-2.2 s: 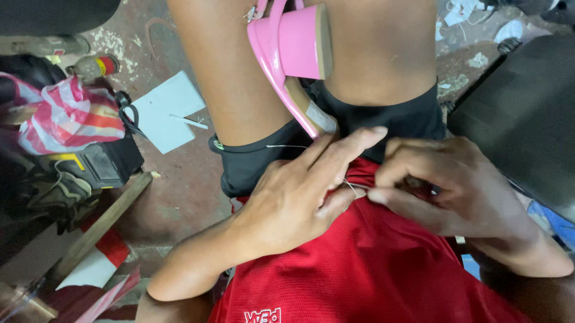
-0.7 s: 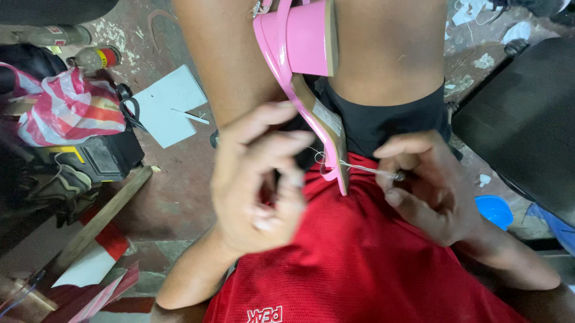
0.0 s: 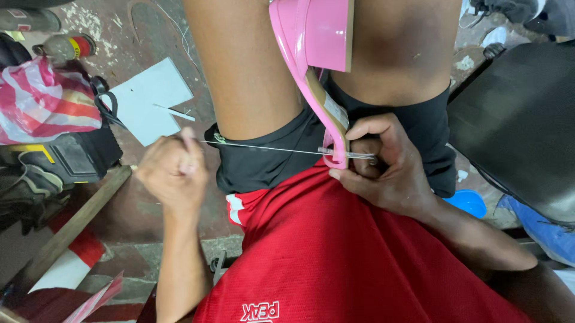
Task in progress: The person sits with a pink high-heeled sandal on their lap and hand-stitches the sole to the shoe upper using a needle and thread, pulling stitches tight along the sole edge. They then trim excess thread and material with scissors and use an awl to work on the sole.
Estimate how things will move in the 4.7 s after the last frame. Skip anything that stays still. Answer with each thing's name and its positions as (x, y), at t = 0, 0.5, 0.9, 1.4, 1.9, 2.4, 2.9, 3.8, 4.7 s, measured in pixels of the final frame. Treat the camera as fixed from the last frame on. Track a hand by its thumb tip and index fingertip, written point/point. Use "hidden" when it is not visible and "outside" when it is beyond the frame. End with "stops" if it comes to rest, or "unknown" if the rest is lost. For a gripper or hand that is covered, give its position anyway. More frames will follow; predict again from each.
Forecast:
pink high-heeled sandal: (312, 76) (313, 78) (313, 78) (313, 78) (314, 74) (315, 69) (328, 72) (302, 7) outside
stitching awl: (367, 159) (376, 165) (417, 159) (407, 132) (407, 132) (398, 136) (394, 157) (415, 89) (400, 20)
white thread: (283, 149) (332, 158) (334, 157) (348, 150) (360, 145) (360, 144) (350, 121) (327, 67) (322, 40)
left hand: (194, 128)/(186, 167) (316, 159)/(317, 142) (328, 160)/(307, 153) (307, 159)/(277, 177) (334, 160)/(328, 146) (341, 157)/(309, 155) (353, 145)/(356, 121) (283, 88)/outside (333, 50)/(331, 13)
right hand: (334, 174)/(352, 139) (352, 195)/(375, 113) (381, 179)/(386, 128) (397, 143)/(390, 154) (402, 147)/(396, 158) (385, 147)/(386, 157) (360, 182)/(388, 140) (381, 107)/(368, 76) (379, 34)/(375, 48)

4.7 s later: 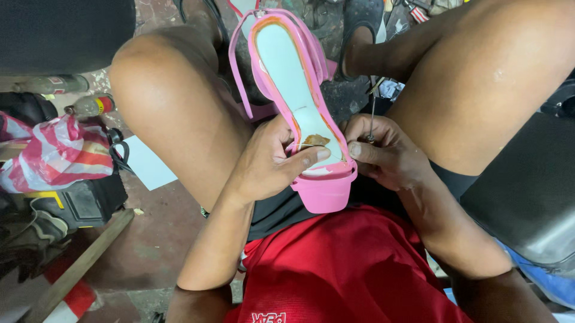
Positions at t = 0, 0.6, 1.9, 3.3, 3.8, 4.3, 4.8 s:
pink high-heeled sandal: (301, 109) (292, 110) (285, 103) (252, 109) (196, 8) outside outside
stitching awl: (370, 135) (377, 137) (376, 129) (539, 146) (405, 87) hidden hidden
white thread: (314, 146) (306, 146) (301, 130) hidden hidden hidden hidden
left hand: (322, 155)/(320, 131) (316, 156)/(319, 135) (322, 133)/(318, 117) (284, 142)/(273, 94) (235, 41)/(213, 0) (234, 32)/(230, 13) (260, 9)/(266, 16)
right hand: (355, 144)/(354, 150) (357, 145)/(348, 150) (360, 134)/(338, 125) (534, 143)/(507, 146) (399, 81)/(396, 79) (409, 50)/(418, 41) outside

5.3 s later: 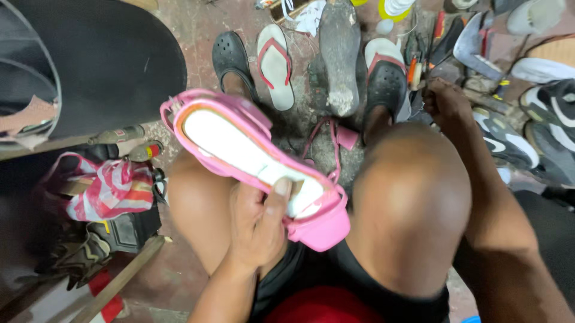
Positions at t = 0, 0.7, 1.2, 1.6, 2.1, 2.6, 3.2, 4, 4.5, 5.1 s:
pink high-heeled sandal: (259, 169) (259, 234) (252, 254) (255, 251) (241, 253) (235, 256) (235, 249) (238, 248) (240, 256) (245, 261)
large metal scissors: (431, 79) outside outside outside outside outside (388, 308) (390, 300) (388, 322) (371, 306)
white thread: hidden hidden hidden hidden (278, 282) (285, 273) (288, 265) (289, 267) (266, 284) hidden
left hand: (282, 181)/(291, 174) (284, 256)/(259, 237) (262, 305)/(259, 297) (268, 304)/(257, 285) (262, 287)/(271, 288) (259, 284)/(272, 283) (261, 282)/(274, 281) (265, 282)/(278, 280) (249, 277)/(248, 270) (215, 239)/(225, 226)
right hand: (429, 71)/(426, 88) outside outside outside outside outside outside outside outside outside

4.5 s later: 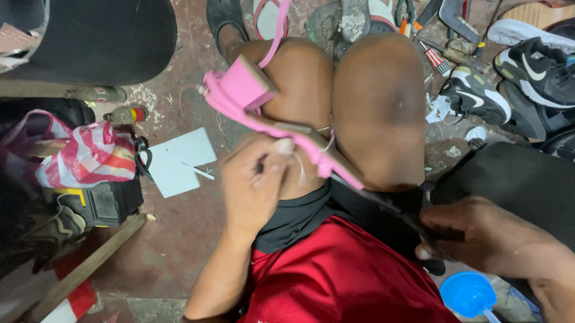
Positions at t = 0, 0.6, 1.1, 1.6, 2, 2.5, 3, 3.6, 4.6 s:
pink high-heeled sandal: (279, 127) (276, 148) (264, 165) (321, 143) (320, 149) (325, 150) (325, 152) (327, 154) (345, 162)
large metal scissors: (409, 220) (398, 194) (307, 117) (440, 97) (497, 151) (463, 199) (430, 203) (423, 193) (484, 184)
white thread: (300, 166) hidden hidden (302, 101) stops
left hand: (288, 148)/(285, 146) (247, 119)/(255, 111) (201, 154)/(231, 128) (321, 184)/(317, 177) (325, 187)/(320, 175) (332, 187)/(330, 176) (336, 183)/(331, 180) (339, 186)/(337, 177) (322, 170)/(320, 152)
right hand: (428, 252)/(445, 239) (398, 241)/(385, 213) (325, 158)/(343, 161) (419, 135)/(423, 130) (450, 175)/(468, 178) (446, 224)/(472, 218) (446, 223)/(469, 221) (469, 216)/(453, 199) (450, 203)/(470, 196)

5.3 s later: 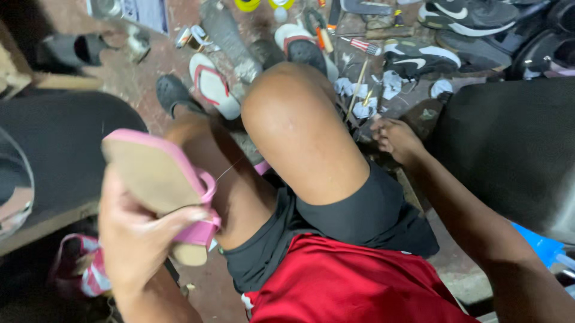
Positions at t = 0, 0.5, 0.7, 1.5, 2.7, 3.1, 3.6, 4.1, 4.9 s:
pink high-heeled sandal: (166, 187) (181, 136) (228, 124) (243, 116) (265, 228) (254, 258) (248, 248) (236, 251) (242, 236)
stitching awl: hidden hidden hidden hidden (260, 145) (251, 174) (249, 205) (238, 247) (253, 221)
large metal scissors: (370, 131) (373, 54) (361, 51) stops
left hand: (198, 211)/(158, 165) (181, 134)/(173, 114) (232, 111)/(221, 94) (261, 110)/(232, 89) (201, 247)/(196, 216) (238, 269)/(224, 240) (240, 261)/(233, 218) (235, 262)/(218, 239) (249, 246)/(227, 225)
right hand: (376, 124)/(371, 126) (359, 57)/(374, 62) (365, 40)/(373, 46) (363, 86)/(367, 91) (250, 159)/(249, 160) (239, 194)/(242, 192) (249, 195)/(236, 194) (256, 246)/(235, 245) (271, 225)/(253, 218)

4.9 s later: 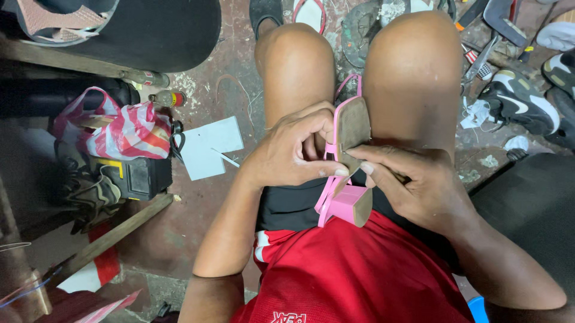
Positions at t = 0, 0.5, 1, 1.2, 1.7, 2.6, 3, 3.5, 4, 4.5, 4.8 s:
pink high-heeled sandal: (346, 161) (354, 160) (357, 161) (358, 161) (353, 158) (390, 163) (428, 178) (468, 189) (487, 195) (482, 196) (504, 213)
stitching awl: (355, 155) (368, 152) (372, 155) (378, 155) (381, 148) hidden hidden hidden hidden hidden hidden
white thread: (284, 108) (284, 108) (284, 108) hidden hidden (295, 108) (255, 122) hidden hidden hidden hidden
left hand: (346, 174)/(330, 145) (359, 173)/(344, 143) (357, 168)/(356, 138) (352, 162)/(360, 141) (361, 156)/(367, 126) (275, 114)/(272, 95) (237, 134)/(225, 127) (95, 136)/(113, 155) (128, 111)/(127, 109) (178, 120)/(168, 121) (199, 105)/(213, 110)
right hand: (371, 167)/(358, 152) (389, 169)/(370, 147) (392, 168)/(376, 151) (402, 169)/(382, 151) (409, 167)/(393, 146) (455, 159)/(447, 148) (492, 163)/(496, 149) (523, 171)/(526, 164) (519, 158)/(521, 151) (492, 146)/(494, 140) (525, 185)/(527, 178)

